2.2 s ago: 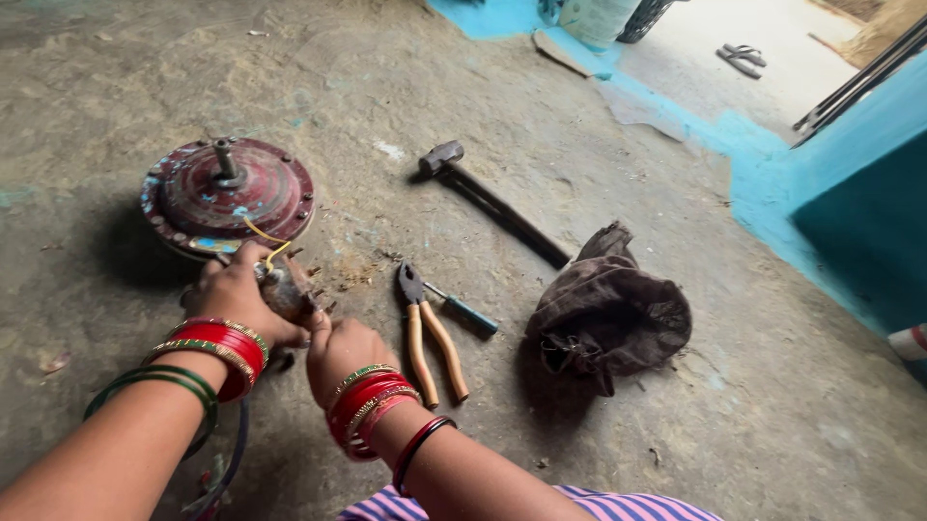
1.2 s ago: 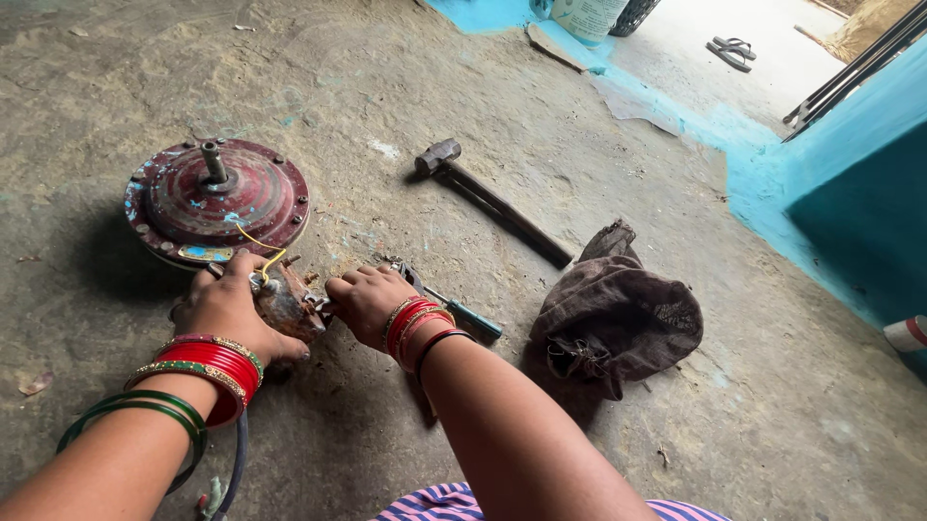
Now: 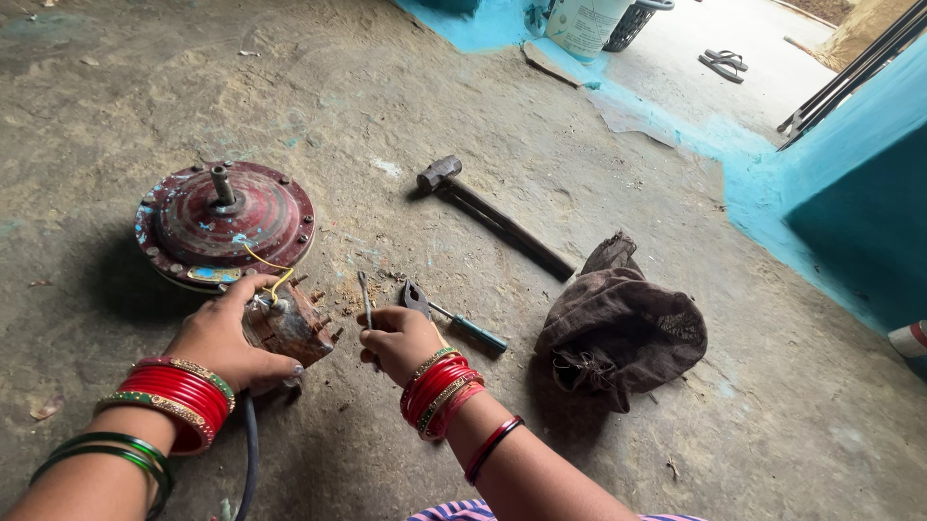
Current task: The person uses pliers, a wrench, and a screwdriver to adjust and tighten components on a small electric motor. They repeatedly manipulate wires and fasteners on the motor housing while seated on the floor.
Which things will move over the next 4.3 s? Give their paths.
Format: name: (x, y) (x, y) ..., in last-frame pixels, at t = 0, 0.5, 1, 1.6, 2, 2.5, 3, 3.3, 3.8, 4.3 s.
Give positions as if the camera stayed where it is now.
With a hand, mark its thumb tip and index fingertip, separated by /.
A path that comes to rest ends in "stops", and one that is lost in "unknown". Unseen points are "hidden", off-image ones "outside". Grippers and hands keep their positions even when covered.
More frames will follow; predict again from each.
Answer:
small rusty motor with yellow wires: (290, 326) (290, 321) (290, 319) (295, 308) (302, 308) (304, 310) (307, 319) (293, 319) stops
small steel wrench: (366, 307) (376, 326) (378, 318) (368, 299) (375, 305) (360, 310) (344, 305) (331, 308) (319, 307) (323, 305)
left hand: (298, 365)/(272, 276) (305, 363)/(270, 279) (305, 359)/(268, 282) (323, 329)/(267, 267) (340, 347)/(270, 235) (344, 360)/(278, 236) (317, 301)/(284, 257) (254, 246)/(257, 259) (247, 252)/(246, 273) (247, 251)/(248, 269)
right hand: (362, 331)/(358, 322) (364, 342)/(359, 335) (371, 333)/(363, 326) (378, 319)/(369, 311) (386, 317)/(377, 322) (373, 321)/(363, 332) (353, 304)/(359, 342) (336, 303)/(355, 349) (325, 301)/(351, 335) (332, 307)/(343, 341)

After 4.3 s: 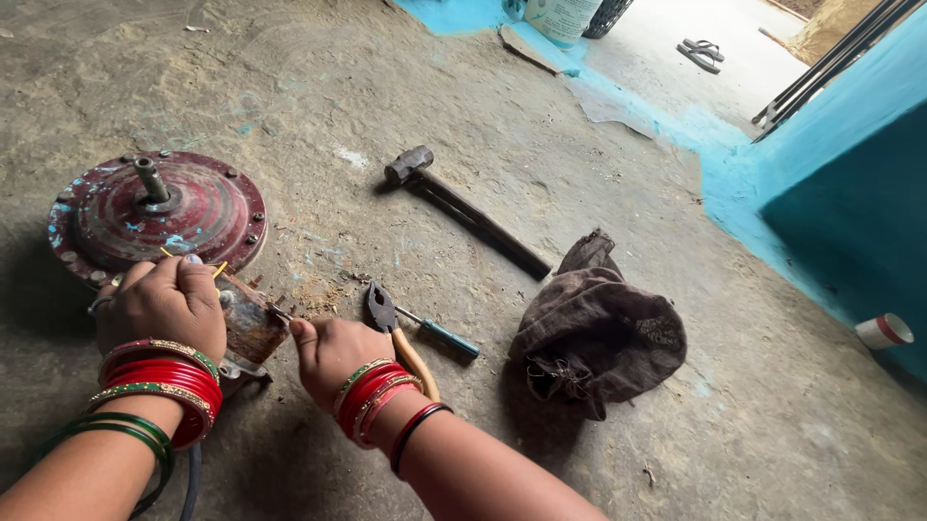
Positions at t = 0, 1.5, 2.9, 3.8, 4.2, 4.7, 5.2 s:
small steel wrench: (284, 317) (314, 333) (284, 319) (287, 321) (331, 324) (336, 319) (326, 323)
left hand: (195, 258)/(199, 277) (189, 263)/(191, 285) (191, 260)/(195, 287) (188, 263)/(194, 284) (187, 265)/(192, 285) (194, 277)/(207, 279) (200, 313)/(118, 266)
right hand: (294, 320)/(307, 355) (327, 340)/(314, 360) (293, 328)/(287, 358) (292, 327)/(288, 343) (332, 334)/(318, 360) (331, 333)/(319, 343) (324, 339)/(310, 350)

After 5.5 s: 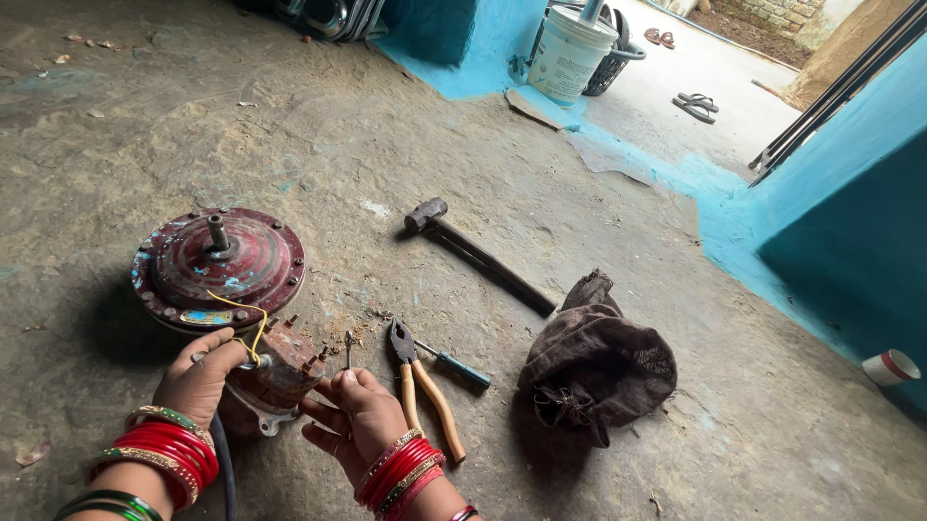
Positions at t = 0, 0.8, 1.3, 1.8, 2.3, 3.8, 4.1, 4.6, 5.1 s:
small rusty motor with yellow wires: (275, 370) (278, 357) (279, 366) (308, 363) (288, 369) (289, 364) (290, 363) stops
small steel wrench: (349, 359) (351, 345) (348, 356) (366, 368) (357, 357) (360, 365) (351, 383) (343, 383) (339, 376)
left hand: (241, 346)/(234, 329) (244, 383)/(240, 322) (270, 395)/(269, 338) (340, 402)/(340, 330) (309, 397)/(265, 342) (260, 355)/(279, 330) (261, 354)/(281, 325) (263, 350)/(288, 316) (268, 345)/(289, 322)
right hand: (344, 374)/(329, 382) (342, 358)/(333, 355) (345, 373)/(333, 377) (360, 383)/(352, 388) (350, 379)/(341, 356) (368, 377)/(364, 380) (359, 392)/(346, 409) (354, 388)/(337, 417) (348, 382)/(332, 411)

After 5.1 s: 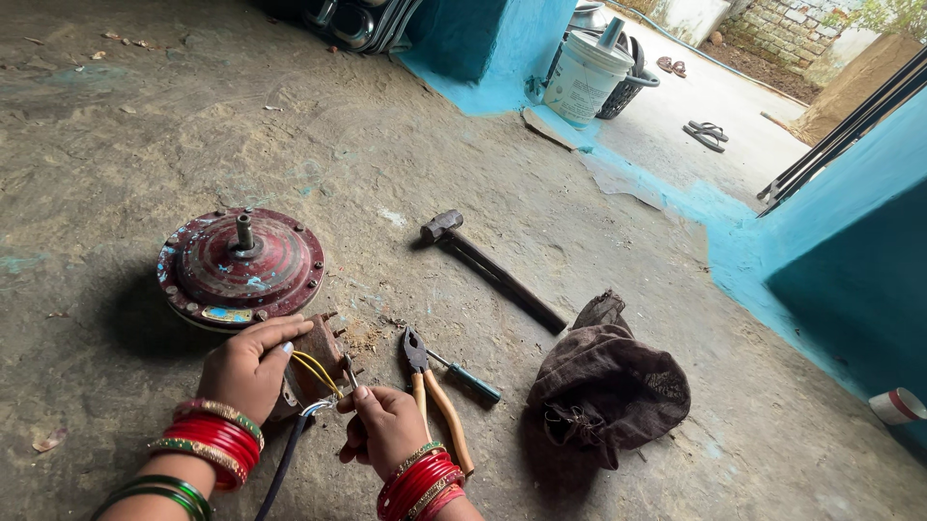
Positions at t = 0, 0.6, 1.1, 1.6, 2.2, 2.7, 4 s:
left hand: (286, 344)/(307, 323) (308, 338)/(306, 321) stops
right hand: (361, 386)/(344, 413) (353, 387)/(349, 410) (355, 389)/(346, 419) (356, 388)/(358, 420) (363, 377)/(372, 385) (357, 405)/(352, 439) (360, 353)/(343, 390)

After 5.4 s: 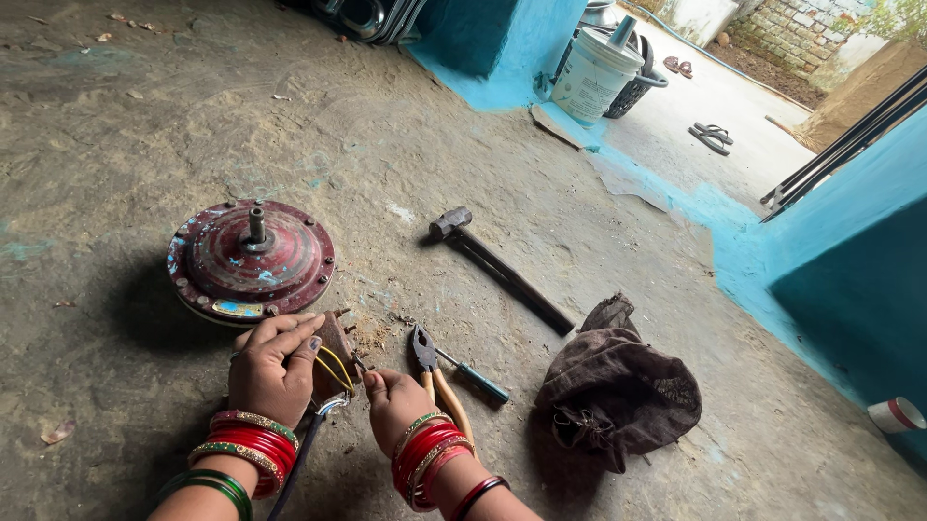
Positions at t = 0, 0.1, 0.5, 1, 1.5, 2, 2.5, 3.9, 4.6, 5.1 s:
small rusty motor with yellow wires: (327, 360) (328, 359) (328, 360) (327, 356) (313, 361) (317, 359) (316, 359) (118, 314) (104, 309) (9, 303)
small steel wrench: (362, 368) (363, 368) (365, 365) (427, 373) (423, 374) (407, 360) (420, 369) (403, 356) stops
orange-handled pliers: (437, 384) (437, 384) (437, 384) (431, 359) (425, 361) (425, 355) (431, 372) (431, 356) stops
left hand: (314, 337)/(322, 318) (313, 337)/(321, 318) (314, 337)/(322, 318) (317, 339)/(301, 293) (329, 367)/(276, 327) (336, 417)/(261, 320) (330, 415)/(264, 317) (149, 363)/(47, 292) (137, 363)/(36, 283) (182, 294)/(91, 215)
right hand: (368, 376)/(366, 395) (366, 372)/(365, 394) (373, 367)/(370, 379) (425, 378)/(426, 390) (419, 389)/(418, 364) (406, 387)/(405, 373) (423, 394)/(454, 361) (413, 407)/(440, 362) stops

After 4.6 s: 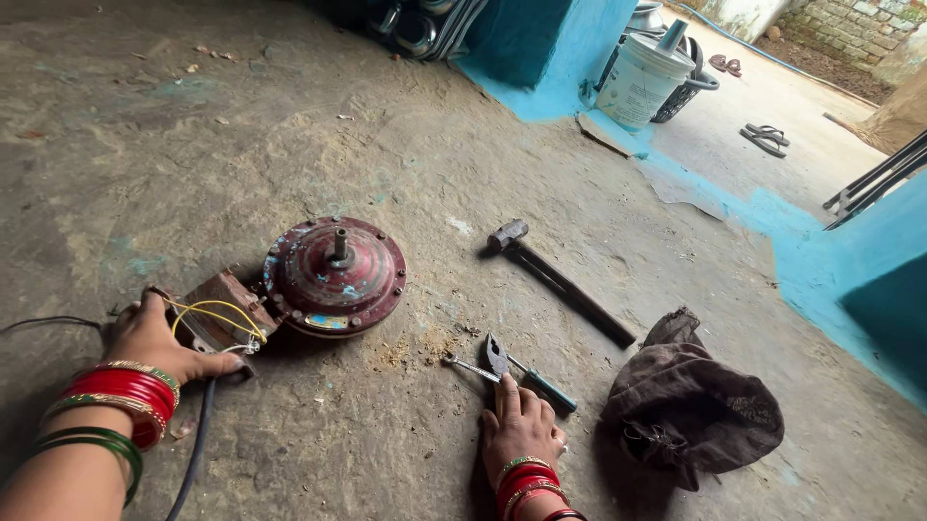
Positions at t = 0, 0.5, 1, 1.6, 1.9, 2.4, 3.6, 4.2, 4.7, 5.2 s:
small rusty motor with yellow wires: (220, 318) (164, 314) stops
small steel wrench: (475, 369) (475, 369) (475, 369) (475, 369) (475, 369) (475, 369) (475, 369) (426, 377) (329, 349) (325, 379)
orange-handled pliers: (501, 370) (501, 370) (501, 370) (501, 370) (501, 370) (497, 366) (320, 374) (335, 403) stops
left hand: (241, 367)/(157, 294) (283, 305)/(208, 234) (285, 248)/(272, 247) (234, 243)/(184, 208) (303, 280)/(277, 198) (312, 298)/(295, 235) (302, 260)/(292, 259) (282, 248)/(268, 246) (279, 255)/(266, 245) (278, 254)/(262, 244)
right hand: (486, 415)/(508, 374) (485, 412)/(508, 373) (483, 413)/(506, 373) (481, 411)/(505, 372) (481, 409)/(506, 370) (490, 407)/(519, 367) (325, 396)/(332, 384) (420, 407)/(441, 390) (337, 373)/(342, 358) (502, 379)/(510, 354)

